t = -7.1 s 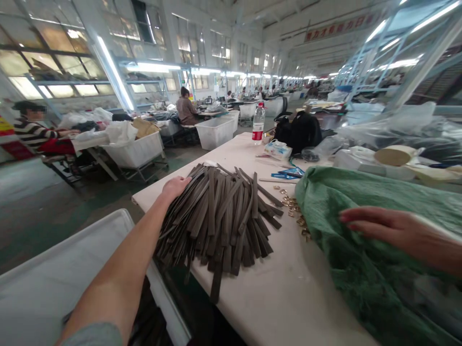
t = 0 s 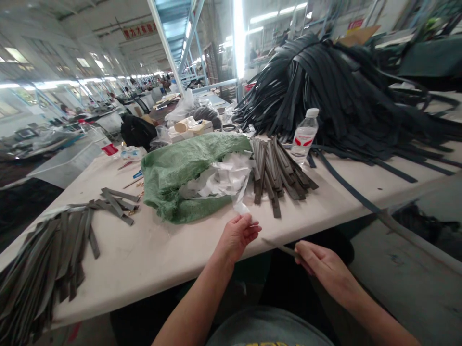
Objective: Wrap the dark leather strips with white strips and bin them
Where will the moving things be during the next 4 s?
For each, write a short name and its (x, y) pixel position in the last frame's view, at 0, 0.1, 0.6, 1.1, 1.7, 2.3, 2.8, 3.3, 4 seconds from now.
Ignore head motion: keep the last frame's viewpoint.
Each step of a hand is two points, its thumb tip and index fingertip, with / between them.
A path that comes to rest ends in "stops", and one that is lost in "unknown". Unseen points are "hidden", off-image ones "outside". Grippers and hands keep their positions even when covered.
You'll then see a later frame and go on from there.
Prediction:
dark leather strip: (292, 253) (300, 265) (300, 252) (297, 252) (287, 248) (241, 255) (219, 250) (211, 252) (198, 243)
translucent white wrapping strip: (243, 210) (246, 211) (252, 214) (250, 214) (252, 214) (231, 242) (229, 253) (222, 252) (202, 239)
left hand: (252, 214)/(250, 220) (256, 214)/(254, 220) (269, 220)/(266, 225) (266, 219)/(265, 224) (269, 227)/(270, 231) (237, 244)/(241, 236) (212, 246)/(219, 243) (199, 245)/(206, 238) (191, 240)/(194, 231)
right hand: (297, 241)/(299, 263) (304, 257)/(311, 278) (301, 253)/(303, 260) (297, 252)/(299, 259) (288, 255)/(285, 255) (256, 272)/(253, 286) (226, 266)/(229, 281) (218, 267)/(222, 281) (216, 267)/(216, 276)

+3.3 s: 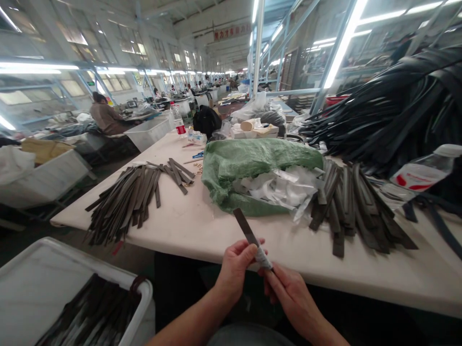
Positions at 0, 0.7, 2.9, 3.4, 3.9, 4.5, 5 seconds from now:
dark leather strip: (260, 252) (248, 237) hidden hidden hidden hidden hidden
translucent white wrapping strip: (263, 258) (246, 235) hidden hidden hidden hidden hidden
handful of dark leather strips: hidden hidden hidden (380, 222) (393, 214) (315, 251) (329, 265)
left hand: (254, 240)/(258, 237) (246, 232)/(246, 225) unknown
right hand: (264, 270)/(262, 285) (260, 269)/(254, 276) (366, 197)/(376, 196) (360, 193)/(368, 191) (380, 192)/(374, 200) (314, 280)/(310, 284) (317, 279)/(304, 283)

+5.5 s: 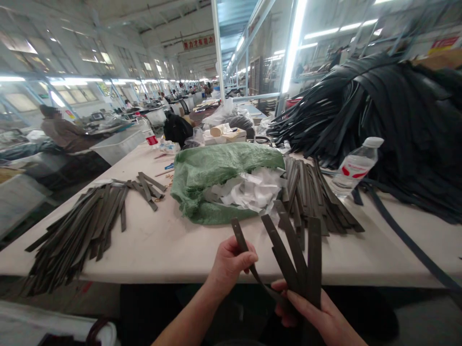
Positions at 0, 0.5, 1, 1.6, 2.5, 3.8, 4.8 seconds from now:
handful of dark leather strips: (302, 274) (335, 271) (332, 263) (271, 226) (304, 247) (281, 267) (249, 258)
dark leather strip: (258, 277) (302, 268) (303, 261) (249, 227) (273, 253) (247, 267) (222, 267)
translucent white wrapping strip: hidden hidden hidden (247, 241) (231, 230) (228, 242) (216, 262)
left hand: (258, 254)/(251, 255) (236, 208)/(232, 201) (219, 181)/(218, 188) (252, 243)/(250, 249) (236, 234)/(236, 240) (251, 277)/(256, 273) (210, 249)/(216, 246)
right hand: (289, 287)/(275, 288) (307, 279)/(298, 284) (307, 269)/(299, 277) (253, 232)/(251, 237) (277, 257)/(277, 269) (259, 287)/(263, 305) (230, 281)/(234, 295)

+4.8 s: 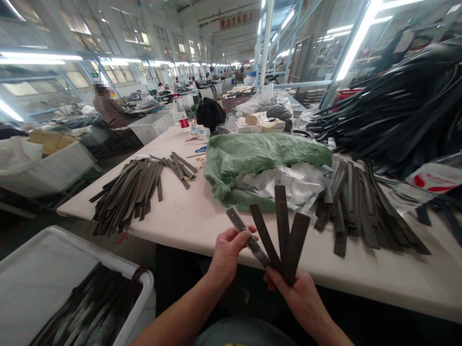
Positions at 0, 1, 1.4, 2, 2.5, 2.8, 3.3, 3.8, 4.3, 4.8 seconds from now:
handful of dark leather strips: (287, 250) (280, 252) (331, 261) (403, 274) (417, 295) (397, 278) (324, 251) (320, 234) (377, 256) (416, 330)
dark leather strip: (258, 252) (251, 256) (52, 269) hidden hidden hidden hidden hidden hidden hidden
translucent white wrapping strip: (254, 246) (249, 254) (54, 261) hidden hidden hidden hidden hidden hidden hidden
dark leather strip: hidden hidden hidden hidden hidden hidden (312, 236) (304, 227) (343, 240) (362, 295)
translucent white wrapping strip: hidden hidden (307, 206) (307, 206) (309, 205) (309, 209) (292, 255) (296, 265) (307, 230) (319, 210)
left hand: (249, 233)/(253, 231) (253, 255)/(256, 249) (67, 255)/(70, 259) unknown
right hand: (266, 266)/(266, 280) (257, 267)/(256, 274) unknown

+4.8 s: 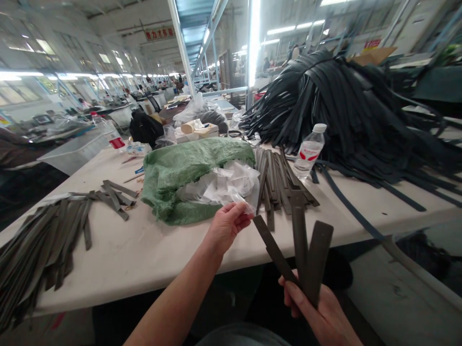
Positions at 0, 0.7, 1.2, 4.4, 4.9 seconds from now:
handful of dark leather strips: (309, 269) (294, 252) (296, 262) hidden hidden
dark leather strip: (280, 259) (276, 260) (261, 255) (256, 241) (257, 239)
translucent white wrapping strip: (242, 200) (244, 211) (236, 213) (254, 235) (255, 235)
left hand: (246, 203)/(242, 207) (254, 219)/(252, 223) (241, 218)/(242, 223) (240, 199)/(245, 201) (248, 211)/(251, 213)
right hand: (286, 281)/(280, 289) (278, 272)/(273, 284) (275, 275)/(274, 292) unknown

